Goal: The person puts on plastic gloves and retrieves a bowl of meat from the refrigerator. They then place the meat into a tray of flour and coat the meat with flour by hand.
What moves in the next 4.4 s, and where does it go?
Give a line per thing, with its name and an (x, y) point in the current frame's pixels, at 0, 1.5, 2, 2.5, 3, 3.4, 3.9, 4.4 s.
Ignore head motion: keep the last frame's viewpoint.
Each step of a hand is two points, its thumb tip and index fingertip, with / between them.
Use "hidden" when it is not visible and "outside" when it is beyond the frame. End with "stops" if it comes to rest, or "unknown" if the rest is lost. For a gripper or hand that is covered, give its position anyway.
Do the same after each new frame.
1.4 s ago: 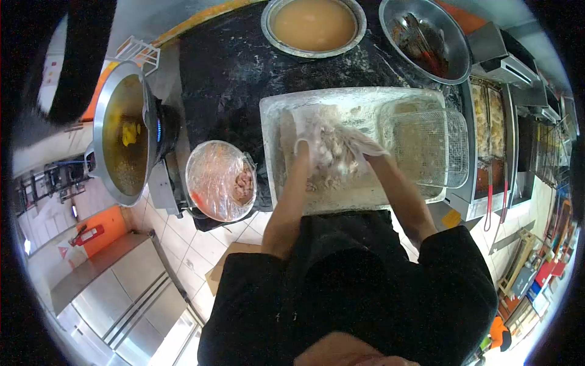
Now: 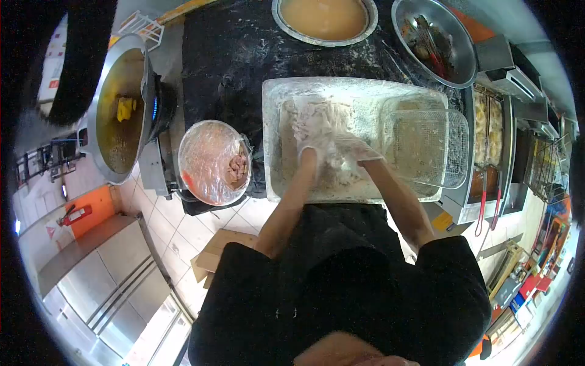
flour-coated meat pieces: (322, 130) (353, 122) (353, 122) (332, 128) (324, 137) (327, 139) (329, 156) (316, 142)
left hand: (324, 135)/(320, 138) (196, 181)/(198, 162) (168, 195)/(172, 191) (196, 202)/(199, 192) (317, 126)/(314, 123) (306, 113)/(295, 110) (318, 138)/(313, 132) (314, 137)/(302, 131)
right hand: (346, 142)/(332, 136) (376, 141)/(370, 127) (374, 153)/(368, 142) (332, 135)/(333, 129) (341, 130)/(338, 125) (369, 100)/(361, 102) (339, 132)/(333, 128) (360, 134)/(358, 124)

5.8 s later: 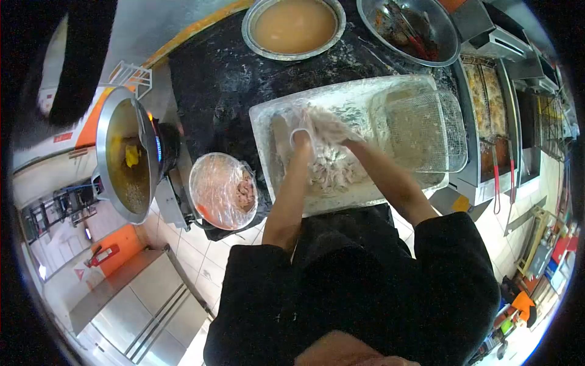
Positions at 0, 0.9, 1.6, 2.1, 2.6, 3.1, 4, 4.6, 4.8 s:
flour-coated meat pieces: (329, 157) (325, 147) (327, 145) (322, 143) (320, 147) (320, 138) (324, 148) (331, 154) (327, 155)
left hand: (307, 116)/(301, 115) (315, 156)/(307, 152) (298, 119)/(301, 115) (306, 130)/(307, 133) (320, 157)/(318, 157) (303, 130)/(296, 131) (321, 136)/(314, 138) (302, 115)/(296, 114) (296, 126)/(295, 127)
right hand: (315, 120)/(312, 115) (349, 150)/(344, 147) (327, 117)/(321, 115) (338, 142)/(326, 131) (333, 163)/(332, 154) (340, 108)/(325, 103) (337, 145)/(330, 140) (320, 117)/(316, 116) (339, 127)/(334, 123)

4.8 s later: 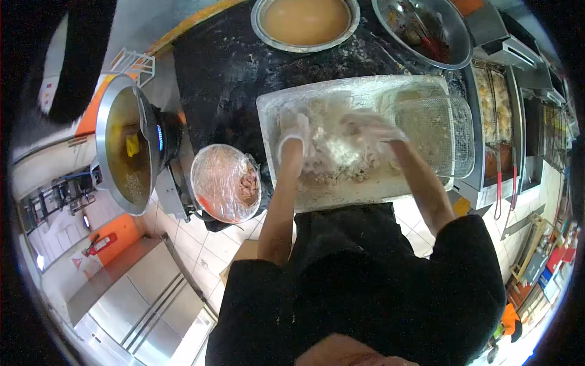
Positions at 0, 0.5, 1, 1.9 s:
flour-coated meat pieces: (335, 152) (333, 151) (331, 147) (333, 140)
left hand: (305, 121)/(303, 121) (304, 131)/(301, 141) (309, 135)/(311, 136) (296, 119)/(296, 129)
right hand: (348, 124)/(343, 119) (366, 147)/(362, 142) (365, 152)/(352, 139) (368, 114)/(355, 111)

